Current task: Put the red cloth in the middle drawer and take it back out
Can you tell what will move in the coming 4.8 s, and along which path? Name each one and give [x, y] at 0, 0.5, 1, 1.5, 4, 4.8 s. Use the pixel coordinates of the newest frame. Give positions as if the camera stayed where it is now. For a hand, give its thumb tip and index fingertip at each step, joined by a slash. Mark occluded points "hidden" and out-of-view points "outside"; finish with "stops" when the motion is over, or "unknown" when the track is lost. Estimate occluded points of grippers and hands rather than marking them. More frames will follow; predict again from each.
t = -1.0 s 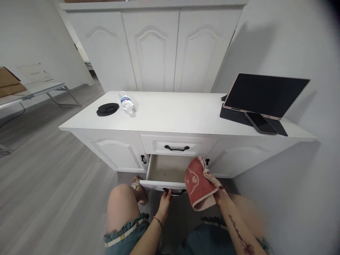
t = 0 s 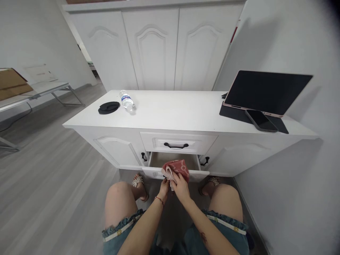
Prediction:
red cloth with cream trim: [176, 170] [157, 170] [170, 171] [184, 173] [156, 180] [169, 178]
right hand: [173, 180]/[170, 171] [156, 180]/[150, 172] unknown

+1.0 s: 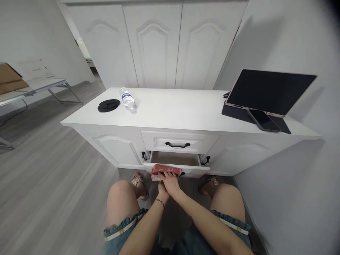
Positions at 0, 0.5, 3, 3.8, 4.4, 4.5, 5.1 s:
red cloth with cream trim: [172, 171] [185, 172] [156, 179] [171, 177] [188, 174] [192, 174] [205, 176]

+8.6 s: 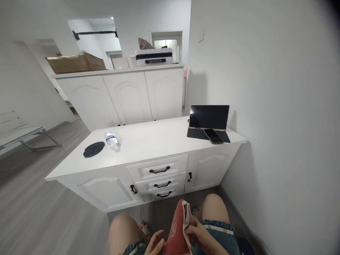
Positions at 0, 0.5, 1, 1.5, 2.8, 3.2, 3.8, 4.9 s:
red cloth with cream trim: [180, 228] [210, 167] [211, 161] [179, 209] hidden [179, 216] hidden [193, 175]
white drawer with black handle: [159, 169] [159, 169] [159, 169] [159, 169] [159, 168] [159, 168] [159, 168] [160, 190]
right hand: [186, 228]/[179, 216] [215, 163]/[217, 150] [213, 155]/[212, 143] [183, 206]/[179, 192] unknown

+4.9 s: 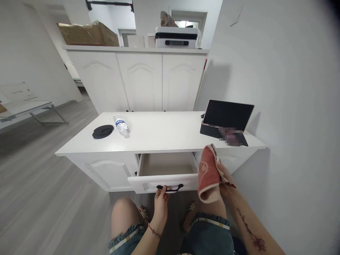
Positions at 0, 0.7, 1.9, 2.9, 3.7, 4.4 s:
red cloth with cream trim: [209, 174] [176, 168] [153, 173] [162, 161] [177, 165] [177, 180]
white drawer with black handle: [169, 183] [170, 192] [171, 203] stops
left hand: [166, 186]/[164, 189] [165, 194]/[164, 197] [166, 206]/[165, 209] [167, 208]/[165, 212] stops
right hand: [215, 162]/[207, 159] [173, 164]/[172, 163] [156, 182]/[150, 184] [167, 164]/[160, 162] [188, 180]/[176, 167] [186, 192]/[182, 193]

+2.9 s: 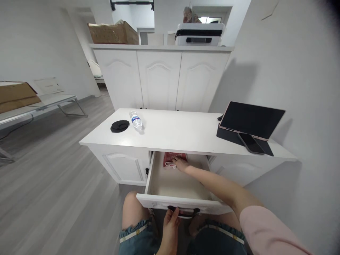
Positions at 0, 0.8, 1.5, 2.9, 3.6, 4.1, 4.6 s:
red cloth with cream trim: [173, 160] [189, 166] [189, 182] [175, 168] [184, 170] [160, 175] [177, 169]
white drawer with black handle: [184, 205] [183, 205] [183, 205] [182, 205] [183, 197] [182, 186] [181, 177]
left hand: [178, 208]/[176, 212] [178, 208]/[176, 211] [178, 209]/[176, 210] [178, 209]/[177, 211] [178, 200]/[177, 202] unknown
right hand: [179, 164]/[172, 161] [200, 183]/[187, 168] [198, 195]/[193, 195] [176, 177]/[173, 171] [191, 168]/[185, 166] [164, 185]/[153, 179] [179, 185]/[169, 175]

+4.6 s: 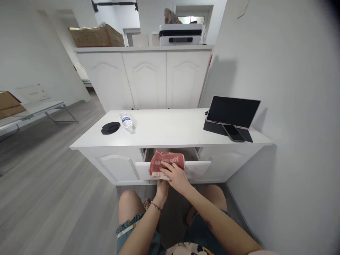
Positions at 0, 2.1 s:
red cloth with cream trim: [166, 163] [180, 180]
left hand: [166, 176]/[172, 181] [166, 180]/[164, 178]
right hand: [169, 177]/[160, 169] [168, 181]/[169, 178]

